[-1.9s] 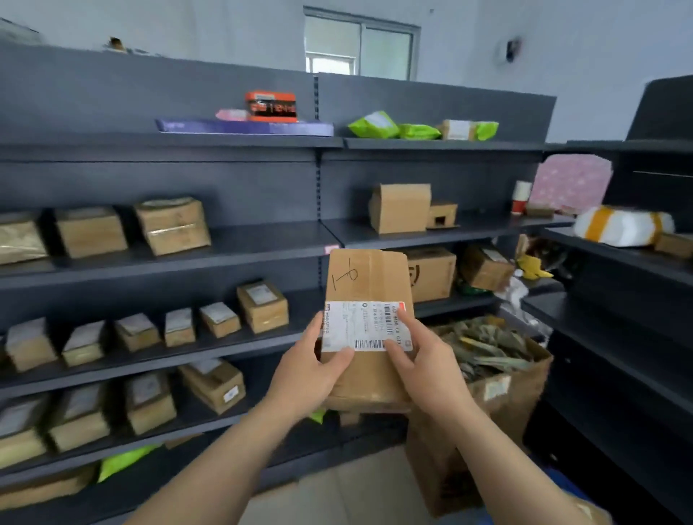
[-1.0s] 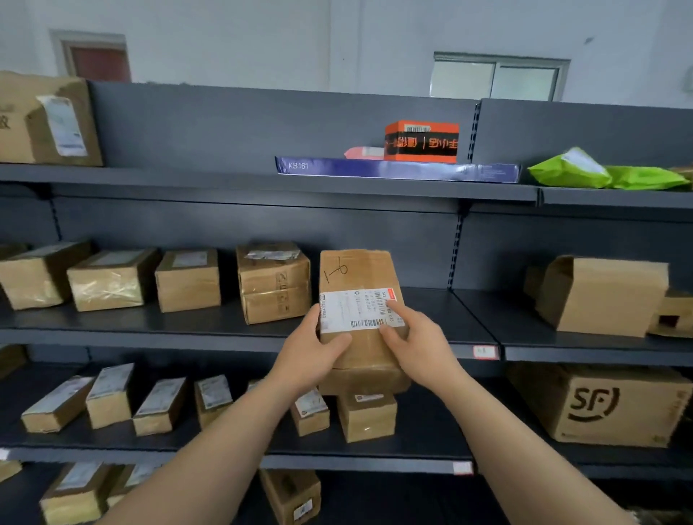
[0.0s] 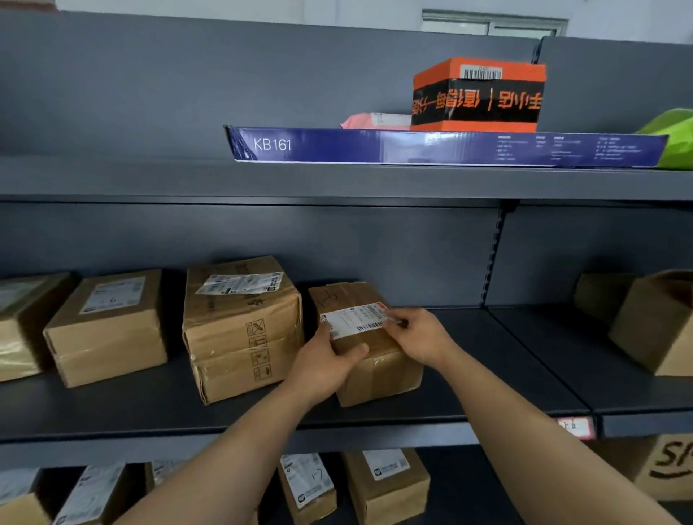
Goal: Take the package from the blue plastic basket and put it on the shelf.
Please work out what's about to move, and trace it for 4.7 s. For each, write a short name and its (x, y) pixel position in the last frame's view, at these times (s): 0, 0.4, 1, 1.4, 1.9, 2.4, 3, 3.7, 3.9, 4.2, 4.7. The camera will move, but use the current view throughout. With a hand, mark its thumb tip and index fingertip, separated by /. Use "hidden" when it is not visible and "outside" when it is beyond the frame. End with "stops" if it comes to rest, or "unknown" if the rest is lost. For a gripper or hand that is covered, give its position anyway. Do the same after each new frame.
left hand: (367, 342)/(340, 317) (362, 338)/(343, 325) (530, 506)/(513, 457) outside unknown
right hand: (384, 321)/(384, 310) (389, 318)/(385, 310) (594, 500)/(590, 445) unknown

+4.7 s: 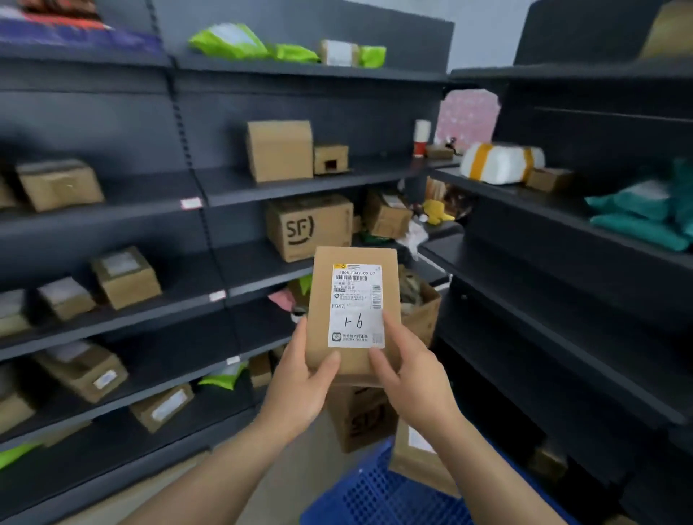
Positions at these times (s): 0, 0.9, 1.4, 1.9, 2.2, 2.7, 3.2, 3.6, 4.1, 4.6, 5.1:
brown box with label marked 1-6: (354, 314) (122, 182) (143, 154) (150, 170) (149, 173) (143, 162) (141, 170) (141, 170) hidden hidden hidden
brown box marked 1-8: (422, 457) (422, 457) (422, 457) (422, 457) (422, 457) (422, 457) (422, 457) (422, 457) (422, 457) (422, 457) (437, 446)
left hand: (338, 351)/(319, 307) (105, 202)/(85, 168) (138, 156)/(119, 140) (144, 156)/(129, 153) (142, 156)/(125, 156) (133, 151)/(124, 146) (169, 205)/(171, 194) (243, 281)/(254, 267) (378, 377)/(383, 360) (419, 421)/(420, 406) (419, 432)/(423, 409)
right hand: (371, 345)/(382, 300) (131, 186)/(137, 165) (155, 146)/(155, 137) (157, 152)/(159, 151) (157, 151)/(156, 152) (159, 151)/(155, 143) (200, 211)/(204, 199) (270, 299)/(278, 287) (431, 413)/(445, 398) (476, 460)/(492, 451) (440, 468)/(462, 473)

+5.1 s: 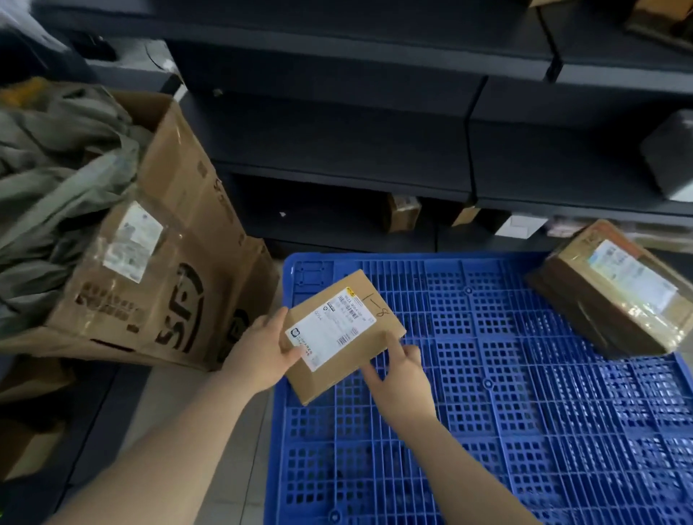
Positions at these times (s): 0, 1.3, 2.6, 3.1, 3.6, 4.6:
brown box marked 1-8: (339, 334) outside outside outside outside outside
left hand: (305, 342)/(283, 302) outside outside outside outside outside
right hand: (363, 359)/(384, 331) outside outside outside outside outside

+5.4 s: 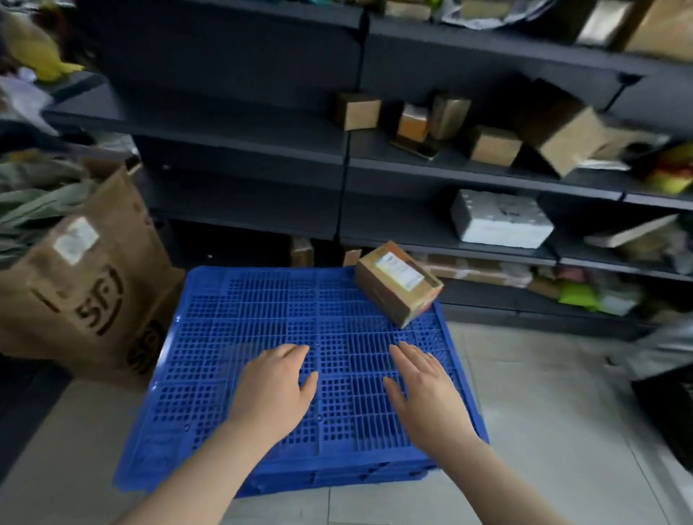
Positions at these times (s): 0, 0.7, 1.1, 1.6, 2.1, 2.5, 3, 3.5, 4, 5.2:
taped brown and orange box marked 1-7: (397, 283) (397, 283) (393, 280) (391, 281) (330, 257) (78, 326) outside outside outside outside
left hand: (319, 362)/(309, 329) (399, 297)/(381, 283) (406, 292)/(377, 283) (409, 288)/(387, 272) (363, 255)/(322, 227) (49, 354)/outside unknown
right hand: (386, 369)/(392, 331) (442, 292)/(443, 276) (426, 279)/(424, 263) (424, 280)/(418, 263) (386, 245)/(368, 223) (130, 298)/(86, 265) unknown

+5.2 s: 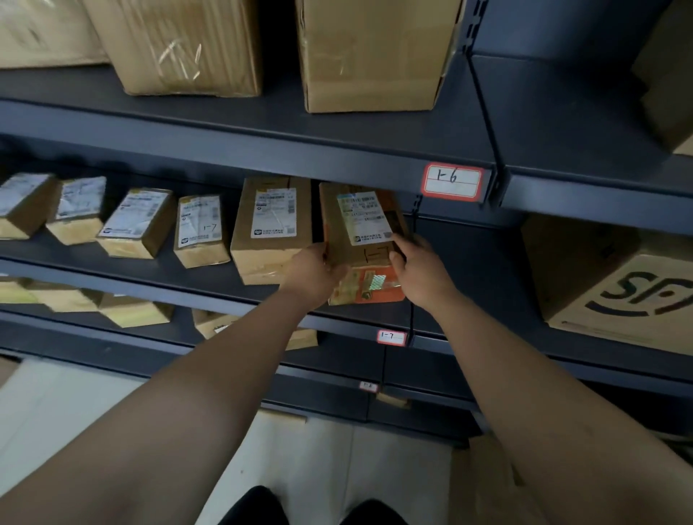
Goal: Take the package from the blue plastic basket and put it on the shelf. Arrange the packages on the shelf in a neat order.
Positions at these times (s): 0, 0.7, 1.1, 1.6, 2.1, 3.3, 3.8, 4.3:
taped brown and orange box marked 1-7: (366, 240) (339, 252) stops
left hand: (345, 264)/(335, 253) (119, 258)/(115, 244) outside outside outside outside outside outside
right hand: (392, 247)/(391, 229) (173, 254)/(172, 217) outside outside outside outside outside outside

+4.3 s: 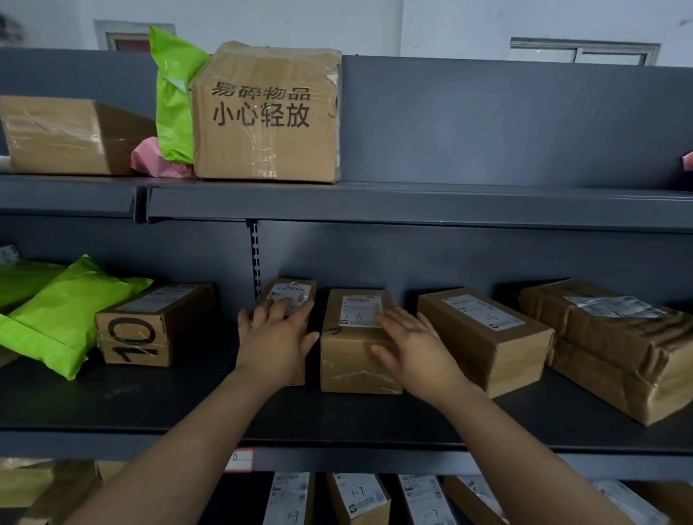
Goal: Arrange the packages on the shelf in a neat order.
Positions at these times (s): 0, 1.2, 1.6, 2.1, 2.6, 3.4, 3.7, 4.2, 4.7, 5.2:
brown box with red-cornered label: outside outside outside outside outside outside outside (645, 359) (615, 354) (601, 352)
large crumpled taped box: (615, 346) (595, 348) (576, 349) (555, 349) (557, 349) (572, 346) stops
plain brown box with white label: (486, 338) (484, 343) (463, 344) (460, 343) (470, 344) (617, 338) stops
brown box with shiny tape: (361, 339) (342, 326) stops
left hand: (317, 328)/(309, 293) (496, 352)/(503, 321) (465, 354)/(476, 321) (459, 351)/(474, 318) (485, 333)/(476, 306) outside outside outside outside/(667, 343) (672, 385)/(652, 344)
right hand: (373, 342)/(374, 305) (596, 349)/(583, 312) (555, 358)/(547, 310) (529, 356)/(525, 310) (547, 341)/(542, 302) outside outside outside outside outside

